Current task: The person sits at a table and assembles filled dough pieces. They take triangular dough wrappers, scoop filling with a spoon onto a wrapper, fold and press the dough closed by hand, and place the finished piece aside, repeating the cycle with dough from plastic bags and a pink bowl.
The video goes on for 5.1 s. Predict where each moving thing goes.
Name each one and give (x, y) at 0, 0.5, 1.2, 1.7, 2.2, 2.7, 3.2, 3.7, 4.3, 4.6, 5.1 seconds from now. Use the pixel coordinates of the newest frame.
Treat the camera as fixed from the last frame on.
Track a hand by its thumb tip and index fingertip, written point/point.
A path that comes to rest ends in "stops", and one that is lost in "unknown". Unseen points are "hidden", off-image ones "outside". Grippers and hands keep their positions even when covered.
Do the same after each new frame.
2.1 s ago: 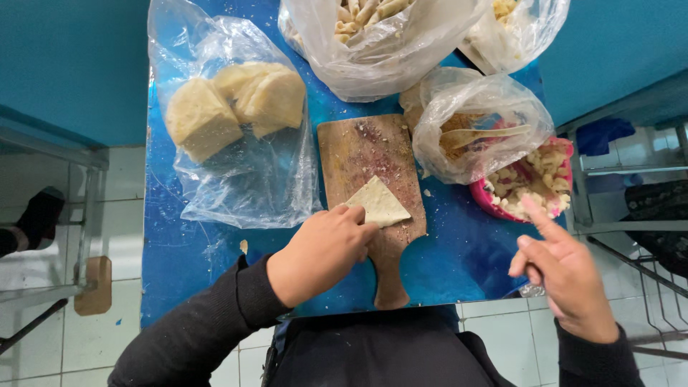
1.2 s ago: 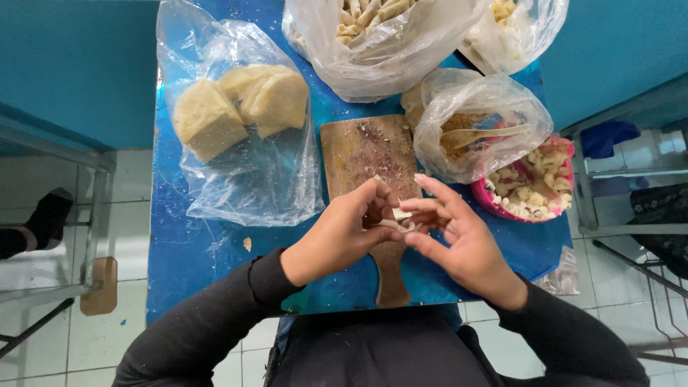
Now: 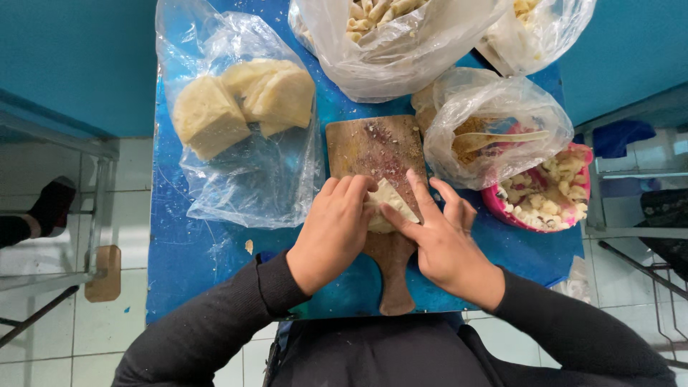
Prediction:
plastic spoon: (491, 139) (491, 139) (491, 139) (487, 145) (485, 144) (503, 148) (420, 201) (406, 218) (504, 145) (465, 151) (465, 151)
left hand: (366, 212)/(372, 190) (369, 209)/(371, 191) (370, 212)/(361, 201) (372, 215)/(356, 202) (377, 217)/(369, 201) (375, 216)/(371, 196) (367, 214)/(367, 190) (366, 214)/(370, 186) (378, 216)/(382, 189) (377, 213)/(382, 191) (378, 220)/(382, 196)
right hand: (425, 235)/(382, 209) (428, 233)/(411, 215) (527, 170)/(526, 158) (512, 154)/(520, 154) (512, 142)/(505, 136) (558, 144)/(544, 139) (466, 206)/(456, 196) (459, 257)/(435, 235) (519, 181)/(511, 157) (432, 210)/(434, 198) (405, 221)/(409, 213)

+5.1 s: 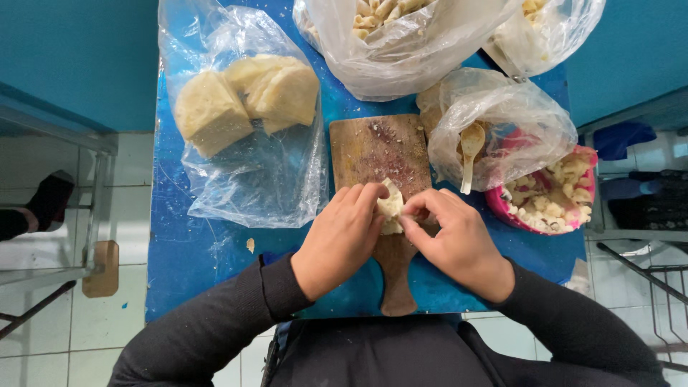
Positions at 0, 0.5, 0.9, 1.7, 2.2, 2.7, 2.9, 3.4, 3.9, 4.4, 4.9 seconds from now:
thin triangular dough wrapper: (390, 207) (388, 206) (386, 200) (384, 192) (385, 190) (384, 191) (384, 192) (383, 188) (381, 185) (391, 172) (390, 175)
left hand: (380, 220)/(384, 195) (375, 228)/(381, 218) (377, 236)/(377, 219) (366, 220)/(369, 211) (365, 218)/(376, 210) (364, 213)/(370, 203) (361, 216)/(370, 205) (365, 212)/(370, 202) (363, 201)/(366, 186) (373, 187)/(390, 155) (381, 179)/(384, 157)
right hand: (407, 221)/(411, 213) (409, 223)/(405, 208) (397, 214)/(398, 210) (395, 223)/(392, 210) (401, 211)/(392, 197) (395, 205)/(393, 196) (393, 210)/(391, 200) (393, 203)/(391, 195) (401, 202)/(385, 181) (408, 176)/(404, 155) (406, 189)/(395, 167)

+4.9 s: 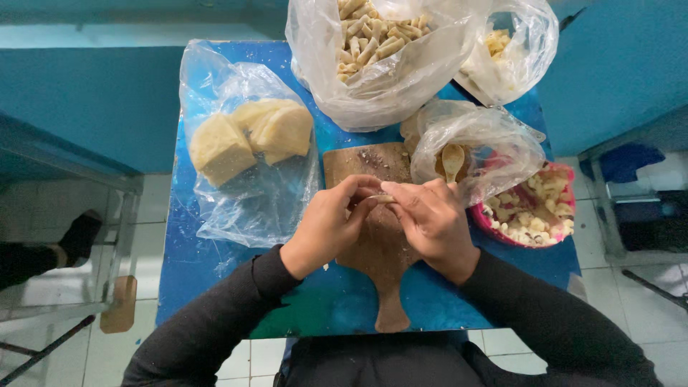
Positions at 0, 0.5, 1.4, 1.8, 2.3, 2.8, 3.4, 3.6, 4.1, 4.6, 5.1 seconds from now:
small stack of dough wrappers: hidden hidden hidden hidden hidden hidden hidden (280, 125) (292, 190) (391, 197) (392, 214)
clear plastic bag of dough wrappers: (249, 149) (249, 149) (249, 149) (252, 147) (252, 140) (251, 127) (249, 123) (247, 123) (246, 134) stops
left hand: (375, 202)/(377, 181) (376, 205)/(377, 183) (358, 89)/(369, 42) (277, 245)/(261, 249) (272, 178)/(252, 171) (281, 149)/(289, 129) (281, 141)/(284, 124) (277, 136)/(277, 127) (259, 169)/(274, 172) (384, 223)/(380, 209) (313, 156)/(287, 143)
right hand: (399, 210)/(385, 190) (396, 206)/(393, 192) (385, 216)/(386, 179) (381, 227)/(377, 191) (383, 226)/(378, 191) (382, 227)/(375, 192) (381, 228)/(375, 191) (382, 227)/(376, 191) (384, 223)/(382, 190) (404, 217)/(389, 208) (404, 205)/(393, 201)

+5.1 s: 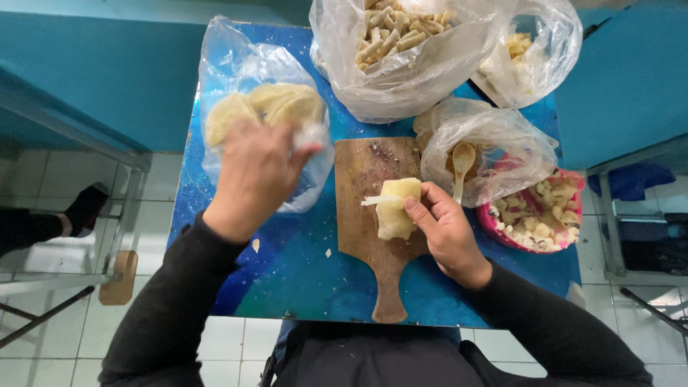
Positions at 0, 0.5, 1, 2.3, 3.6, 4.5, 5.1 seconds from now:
small stack of dough wrappers: (397, 209) (394, 222) (388, 214) (395, 228) (389, 221) (400, 223) (400, 221)
left hand: (324, 143)/(299, 128) (371, 188)/(393, 190) (377, 234)/(387, 196) (384, 235)/(402, 210) (366, 211)/(368, 200) (391, 256)/(387, 237) (384, 214)/(379, 208)
right hand: (409, 200)/(399, 196) (417, 201)/(397, 205) (398, 209)/(394, 193) (406, 219)/(403, 206) (396, 217)/(399, 193) (571, 223)/(556, 212) (581, 237)/(568, 234)

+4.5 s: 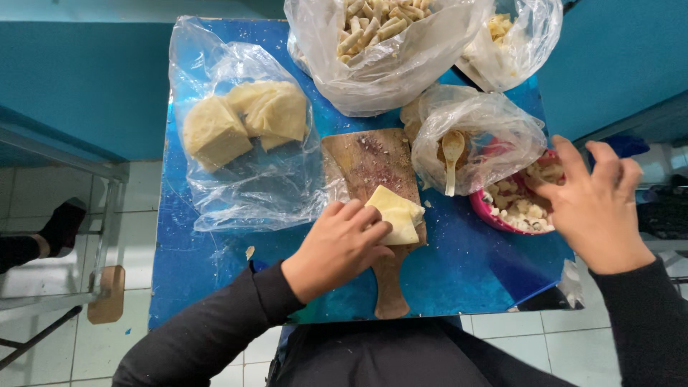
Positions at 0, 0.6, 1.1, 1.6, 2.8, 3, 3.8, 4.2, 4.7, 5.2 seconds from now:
plastic spoon: (451, 158) (451, 158) (451, 158) (451, 158) (451, 158) (451, 158) (470, 169) (479, 148) (484, 154) (421, 206)
left hand: (388, 250)/(383, 232) (377, 208)/(372, 203) (377, 199)/(374, 190) (371, 235)/(390, 208) (381, 250)/(386, 223) (379, 243)/(390, 217) (380, 229)/(365, 214) (380, 224)/(375, 206) (369, 219)/(360, 212) (365, 224)/(357, 218)
right hand: (561, 201)/(545, 191) (571, 214)/(557, 212) (593, 222)/(560, 217) (513, 227)/(482, 207) (439, 209)/(413, 192) (454, 203)/(456, 177) (466, 176)/(467, 167) (507, 144)/(505, 145) (524, 147)/(512, 150) (460, 201)/(450, 197)

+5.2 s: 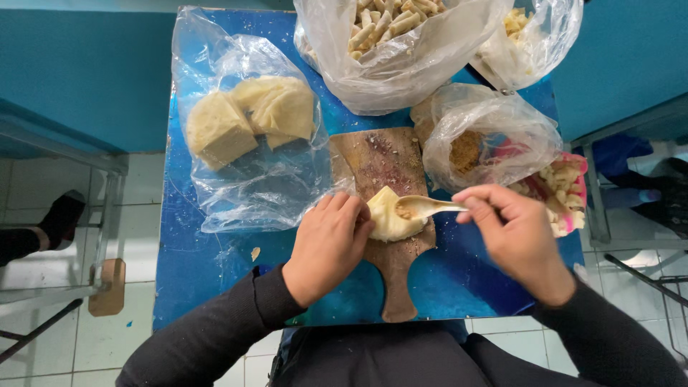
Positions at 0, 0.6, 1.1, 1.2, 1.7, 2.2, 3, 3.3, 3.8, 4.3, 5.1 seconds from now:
plastic spoon: (429, 206) (442, 205) (478, 148) (478, 153) (498, 169) (416, 211) (482, 188) (487, 158) stops
left hand: (371, 224)/(363, 218) (371, 224)/(365, 216) (375, 228)/(382, 213) (376, 228)/(384, 213) (378, 229)/(379, 200) (375, 227)/(376, 200) (376, 224)/(382, 202) (380, 222)/(393, 196) (390, 227)/(401, 201) (385, 227)/(398, 210) (385, 227)/(394, 214)
right hand: (469, 202)/(458, 198) (496, 230)/(474, 216) (503, 146)/(497, 141) (508, 146)/(500, 142) (557, 170)/(542, 168) (452, 221)/(446, 215) (540, 188)/(528, 185) (497, 186)/(493, 161) (420, 230)/(422, 220) (418, 227)/(409, 212) (400, 244)/(404, 215)

